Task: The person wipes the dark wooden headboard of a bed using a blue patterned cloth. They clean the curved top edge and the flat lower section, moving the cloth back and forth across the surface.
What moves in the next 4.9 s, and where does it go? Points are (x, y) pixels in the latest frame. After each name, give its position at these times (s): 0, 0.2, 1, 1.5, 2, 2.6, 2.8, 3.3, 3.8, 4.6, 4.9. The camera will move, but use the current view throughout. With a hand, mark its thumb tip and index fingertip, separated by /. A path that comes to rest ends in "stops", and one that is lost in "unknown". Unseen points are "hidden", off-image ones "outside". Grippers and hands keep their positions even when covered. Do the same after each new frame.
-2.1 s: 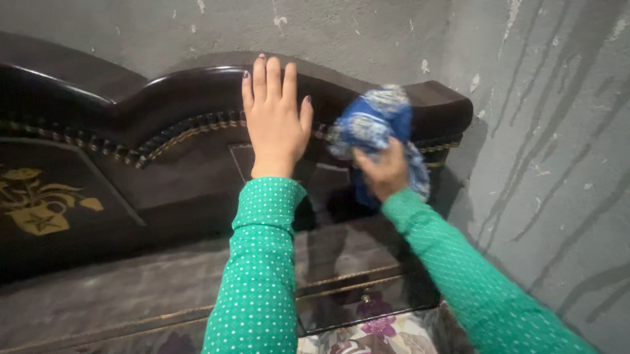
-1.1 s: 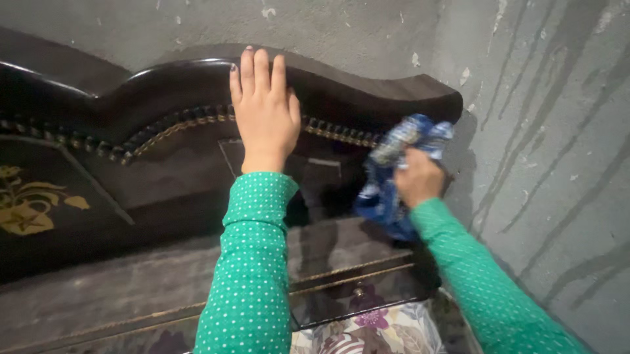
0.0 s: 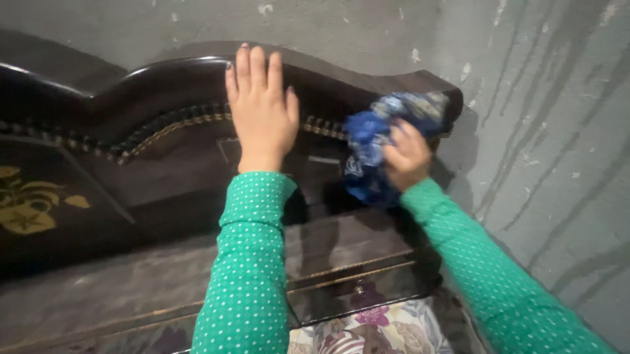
blue patterned cloth: (386, 143) (427, 167) (397, 156) (418, 191) (410, 207) (370, 230) (357, 242) (337, 239) (337, 247) (363, 224) (367, 236)
left hand: (292, 90)/(274, 53) (292, 89)/(274, 52) (290, 88)/(272, 53) (290, 90)/(271, 50) (303, 99)/(283, 52) (308, 269)/(285, 249) (309, 272)/(289, 256) (305, 273)/(290, 256) (305, 280)/(286, 261) stops
right hand: (388, 148)/(387, 146) (430, 163)/(429, 152) (400, 154)/(396, 136) (409, 186)/(399, 174) (383, 211)/(377, 200) (366, 209)/(361, 196) (352, 264)/(348, 234) (328, 230)/(325, 219) (335, 257)/(330, 239) (358, 218)/(362, 206) (362, 238)/(364, 220)

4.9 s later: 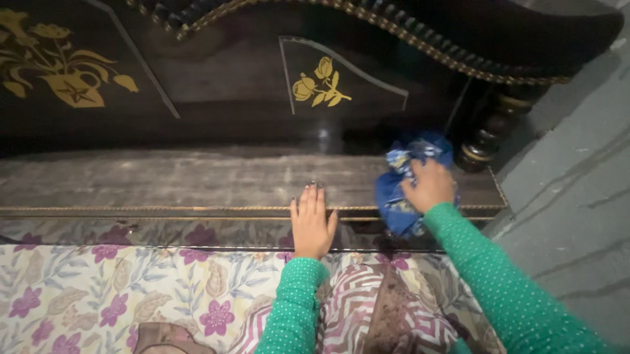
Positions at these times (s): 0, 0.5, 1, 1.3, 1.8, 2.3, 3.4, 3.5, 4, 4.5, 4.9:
blue patterned cloth: (411, 182) (345, 182) (420, 179) (346, 178) (425, 169) (336, 172) (356, 176) (358, 174) (430, 171) (355, 180) (429, 169)
left hand: (336, 211)/(319, 187) (330, 219)/(318, 185) (332, 219)/(321, 184) (333, 226)/(319, 184) (330, 221)/(319, 186) stops
right hand: (406, 183)/(414, 164) (347, 180)/(343, 159) (410, 179)/(417, 159) (334, 188)/(331, 166) (422, 167)/(427, 150) (322, 172)/(320, 154) (342, 181)/(338, 159) (348, 180)/(343, 157) (418, 171)/(424, 149) (344, 186)/(339, 163) (421, 168)/(424, 147)

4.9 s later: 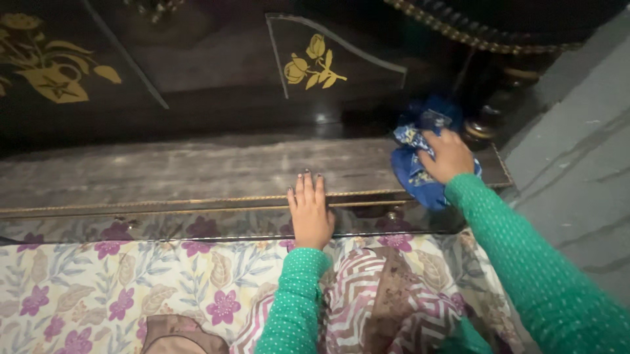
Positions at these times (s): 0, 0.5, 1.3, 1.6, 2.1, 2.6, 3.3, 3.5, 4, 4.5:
blue patterned cloth: (429, 155) (338, 161) (390, 157) (336, 163) (349, 130) (306, 59) (283, 54) (285, 70) (336, 86) (356, 74)
right hand: (421, 154)/(424, 133) (325, 165)/(322, 144) (374, 151)/(379, 138) (326, 174)/(318, 152) (353, 126)/(331, 106) (298, 72)/(277, 48) (278, 49)/(260, 39) (275, 94)/(267, 90) (339, 104)/(328, 98) (352, 90)/(331, 61)

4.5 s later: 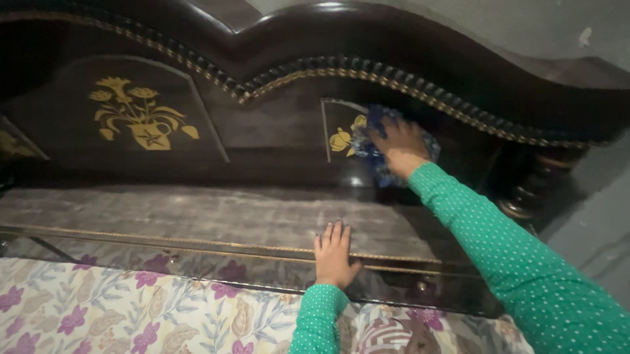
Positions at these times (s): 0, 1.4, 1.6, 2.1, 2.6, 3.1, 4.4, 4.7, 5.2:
blue patterned cloth: (394, 146) (426, 168) (368, 147) (396, 154) (401, 158) (399, 152) (426, 180) (452, 196) (392, 210)
right hand: (389, 158)/(372, 132) (418, 158)/(413, 134) (368, 140)/(360, 116) (388, 151)/(384, 127) (390, 152)/(385, 128) (391, 153)/(387, 133) (419, 203)/(403, 195) (458, 199)/(457, 178) (375, 211)/(383, 201)

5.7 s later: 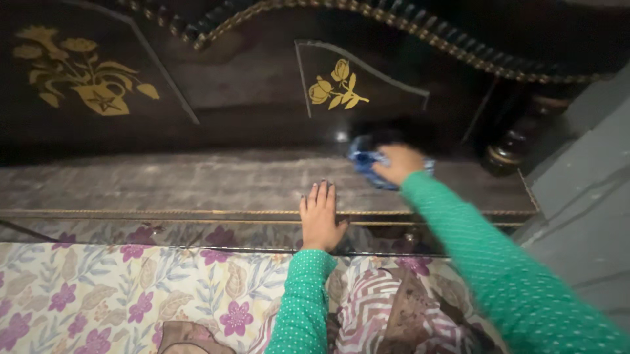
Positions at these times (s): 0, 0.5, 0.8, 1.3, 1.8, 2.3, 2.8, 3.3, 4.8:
blue patterned cloth: (386, 161) (390, 163) (342, 162) (440, 154) (353, 180) (451, 162) (368, 185) (366, 179) (272, 173)
left hand: (346, 222)/(330, 185) (344, 220)/(330, 184) (347, 222)/(332, 186) (344, 224)/(331, 187) (344, 223)/(330, 191) (344, 221)/(333, 183) (342, 226)/(330, 188) (395, 189)/(382, 153) (297, 168)/(284, 152)
right hand: (374, 168)/(380, 155) (369, 164)/(382, 153) (331, 171)/(333, 152) (426, 153)/(440, 140) (343, 191)/(343, 169) (438, 166)/(448, 150) (349, 192)/(357, 162) (412, 164)/(412, 153) (390, 194)/(395, 166)

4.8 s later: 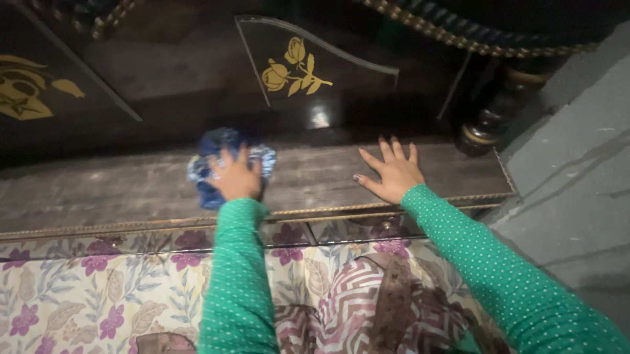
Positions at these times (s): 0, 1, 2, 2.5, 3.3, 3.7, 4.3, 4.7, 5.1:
blue patterned cloth: (231, 169) (250, 162) (256, 192) (233, 206) (180, 213) (266, 206) (191, 201) (175, 191) (312, 169)
left hand: (258, 161)/(242, 144) (274, 163)/(265, 147) (280, 198)/(267, 179) (263, 199)/(246, 184) (200, 205)/(178, 193) (296, 210)/(281, 191) (201, 192)/(188, 178) (202, 173)/(190, 160) (343, 173)/(345, 149)
right hand: (358, 181)/(362, 150) (367, 171)/(365, 152) stops

